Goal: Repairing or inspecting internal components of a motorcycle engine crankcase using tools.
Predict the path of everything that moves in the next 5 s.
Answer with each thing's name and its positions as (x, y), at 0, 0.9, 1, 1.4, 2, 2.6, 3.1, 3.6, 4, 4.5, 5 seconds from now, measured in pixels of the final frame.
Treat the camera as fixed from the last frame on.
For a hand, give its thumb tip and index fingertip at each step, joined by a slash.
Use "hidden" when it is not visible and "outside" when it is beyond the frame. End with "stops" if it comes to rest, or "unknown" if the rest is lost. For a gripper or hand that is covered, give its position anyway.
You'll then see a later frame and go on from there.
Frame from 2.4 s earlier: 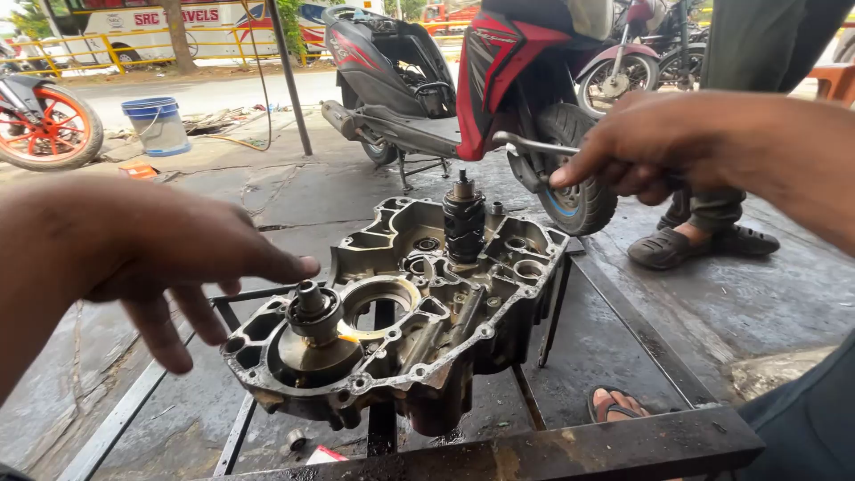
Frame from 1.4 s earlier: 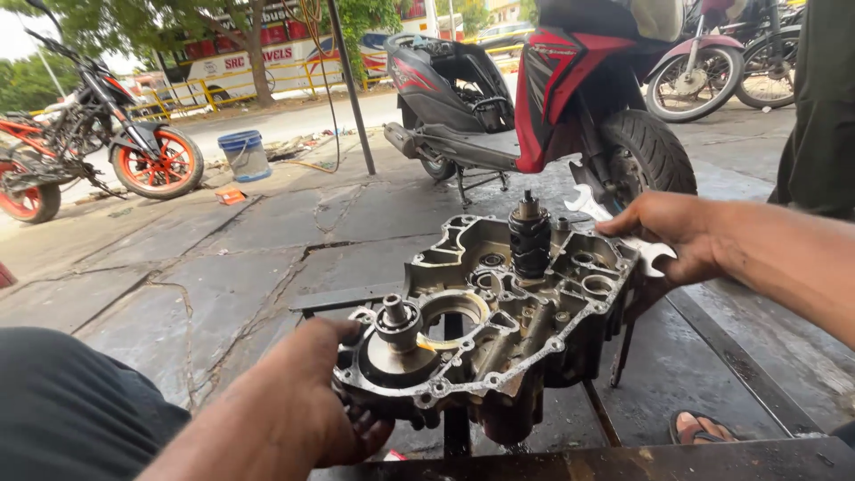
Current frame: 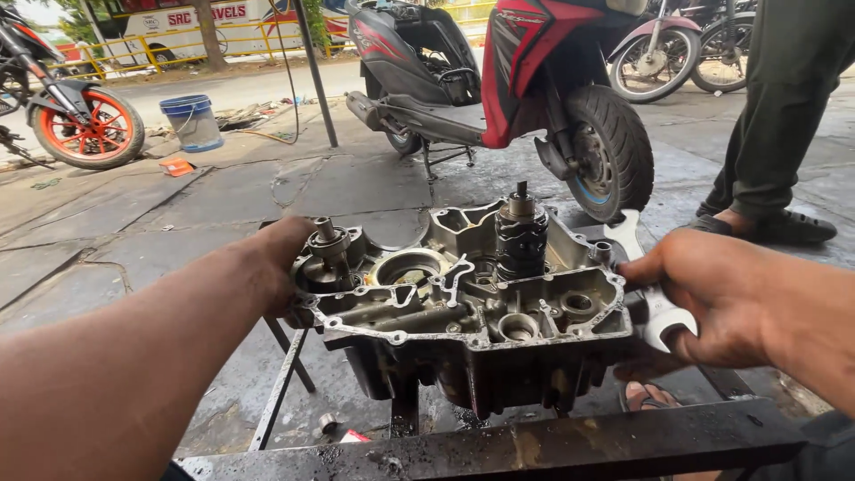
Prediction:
metal engine crankcase half: (461, 305) (451, 305) (442, 306) (448, 308) (444, 305) (437, 295) (444, 292) (451, 300) (468, 303) (486, 310) (471, 301)
silver open-end wrench: (644, 278) (601, 222) (604, 217) (588, 244) (597, 266) (589, 157) (580, 202) (601, 250) (610, 263) (697, 177) (673, 290)
left hand: (340, 274)/(345, 297) (310, 229)/(335, 236) (316, 224)/(340, 231) (323, 201)/(346, 211) (324, 193)/(328, 210) (341, 238)/(333, 253) (353, 227)/(366, 237) (399, 216)/(396, 232) (415, 237)/(397, 253) (415, 233)/(390, 246) (409, 218)/(367, 226)
right hand: (637, 277)/(610, 303) (592, 240)/(564, 248) (589, 237)/(559, 241) (576, 254)/(545, 258) (556, 285)/(535, 283) (573, 163)/(569, 189) (564, 211)/(603, 254) (598, 276)/(652, 314) (602, 290)/(667, 318) (677, 188)/(688, 232) (652, 273)/(647, 318)

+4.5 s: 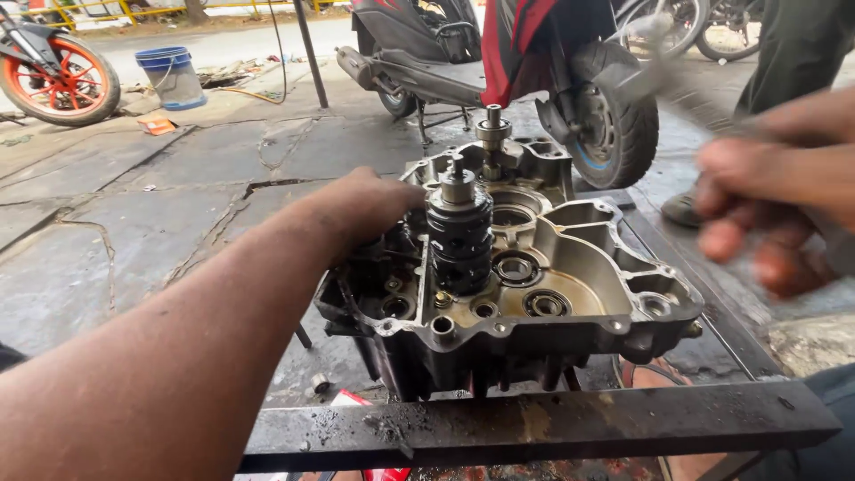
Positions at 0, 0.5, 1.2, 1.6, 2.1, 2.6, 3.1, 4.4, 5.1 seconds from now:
metal engine crankcase half: (497, 278) (484, 268) (468, 264) (465, 265) (444, 264) (440, 266) (448, 261) (458, 275) (468, 266)
silver open-end wrench: (741, 140) (703, 262) (666, 212) (670, 232) (621, 232) (611, 237) (628, 231) (720, 242) (722, 330)
left hand: (423, 194)/(394, 207) (417, 177)/(370, 186) (416, 204)/(378, 213) (352, 287)/(328, 290) (305, 298)/(286, 305) (306, 333)/(290, 339) (293, 346)/(281, 353) (371, 210)/(348, 232) (375, 201)/(352, 215)
right hand: (718, 151)/(721, 201) (683, 243)/(671, 290) (659, 196)/(633, 226) (663, 208)/(638, 235) (630, 292)/(617, 303) (613, 370)/(602, 375) (642, 415)/(630, 418) (721, 243)/(703, 277) (787, 318)/(771, 324)

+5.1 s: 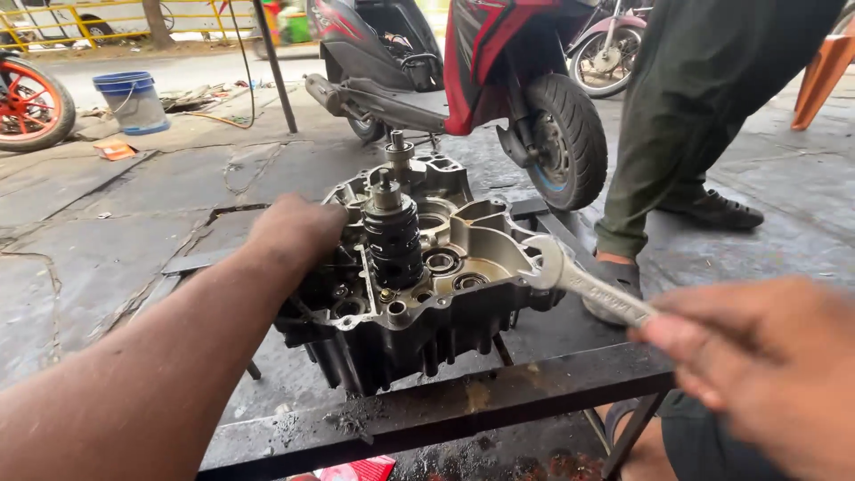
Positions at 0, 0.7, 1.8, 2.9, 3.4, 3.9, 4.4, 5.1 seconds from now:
silver open-end wrench: (636, 314) (615, 267) (631, 255) (647, 227) (597, 254) (601, 282) (556, 313) (581, 279)
left hand: (337, 217)/(316, 230) (336, 211)/(315, 228) (341, 208)/(317, 223) (342, 212)/(319, 223) (343, 210)/(322, 222) (345, 134)/(337, 148) (426, 154)/(427, 183) (430, 196)/(431, 202)
right hand: (680, 298)/(674, 306) (704, 232)/(687, 211) (633, 306)/(623, 280) (715, 245)/(697, 214) (668, 242)/(648, 198) (678, 267)/(658, 227) (642, 293)/(613, 248) (626, 286)/(607, 246)

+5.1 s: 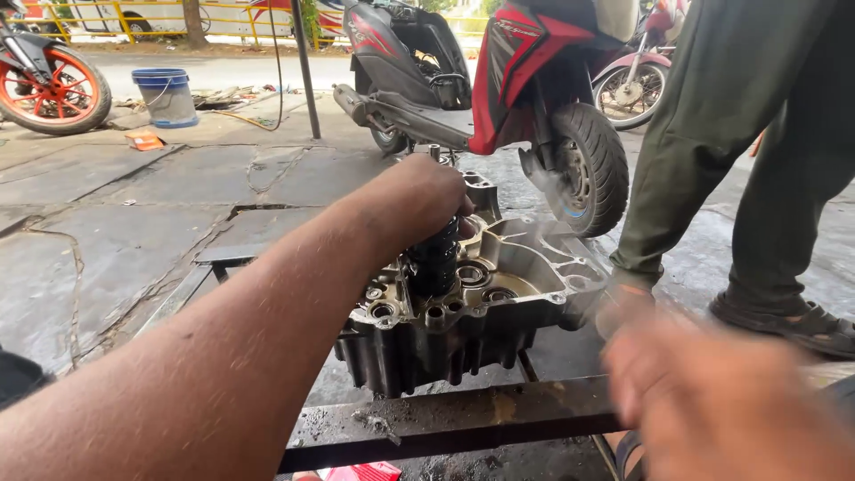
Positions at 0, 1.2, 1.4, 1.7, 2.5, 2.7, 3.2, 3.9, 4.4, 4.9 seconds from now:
silver open-end wrench: (615, 307) (589, 280) (639, 272) (564, 329) (622, 276) (624, 286) (666, 245) (610, 323) (595, 330) (626, 295)
right hand: (662, 318)/(644, 277) (653, 296)/(633, 254) (661, 308)/(629, 290) (663, 295)/(648, 316) (630, 339)/(614, 307) (626, 343)/(602, 317) (664, 327)/(634, 297) (631, 351)/(615, 336) (610, 366)/(589, 340) (632, 365)/(607, 317)

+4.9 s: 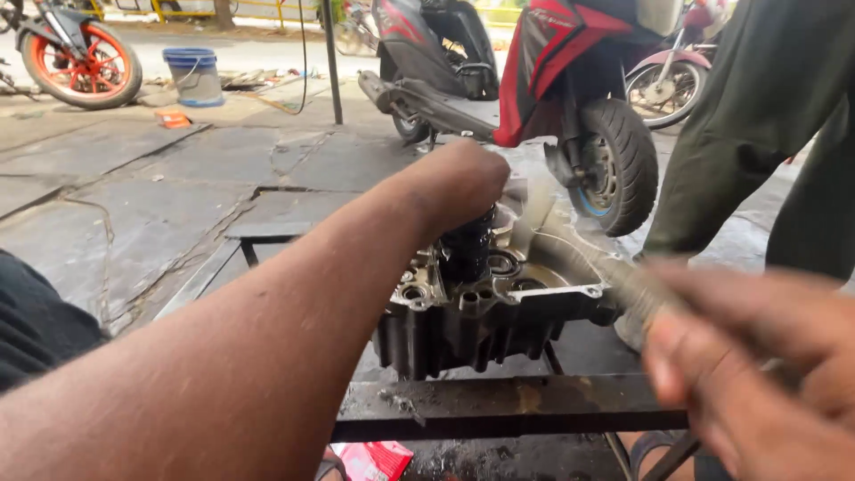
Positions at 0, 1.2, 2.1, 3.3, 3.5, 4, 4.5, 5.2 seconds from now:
silver open-end wrench: (641, 297) (566, 380) (634, 293) (640, 371) (631, 379) (631, 372) (608, 385) (604, 374)
left hand: (440, 211)/(449, 206) (485, 224)/(463, 206) (458, 220)/(459, 207) (481, 317)/(481, 318) (484, 308)/(474, 322) (458, 298)/(474, 306) (471, 305)/(460, 320) (473, 293)/(470, 290)
right hand: (646, 368)/(621, 318) (602, 389)/(575, 324) (644, 333)/(620, 300) (667, 359)/(637, 383) (661, 372)/(629, 382) (648, 373)/(622, 378) (623, 384)/(608, 391) (615, 396)/(586, 388)

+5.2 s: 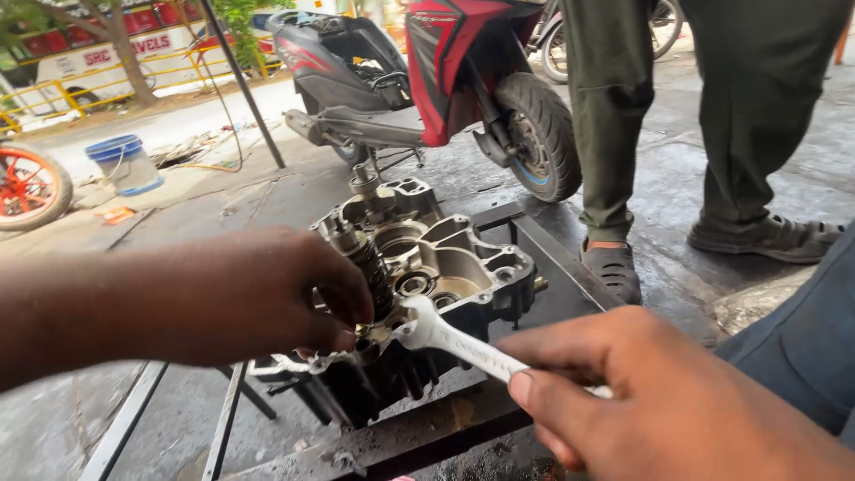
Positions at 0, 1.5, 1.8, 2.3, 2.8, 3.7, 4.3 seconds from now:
silver open-end wrench: (514, 370) (455, 280) (459, 279) (447, 273) (449, 273) (459, 279) (455, 285)
left hand: (350, 336)/(358, 329) (327, 377)/(298, 389) (334, 373)/(323, 365) (346, 349)/(342, 346) (338, 372)/(339, 365) (340, 361)/(342, 355) (331, 368)/(320, 385)
right hand: (522, 393)/(506, 387) (467, 270)/(491, 318) (471, 268)/(498, 319) (464, 265)/(488, 324) (461, 261)/(482, 322) (467, 267)/(487, 312) (464, 276)/(490, 315)

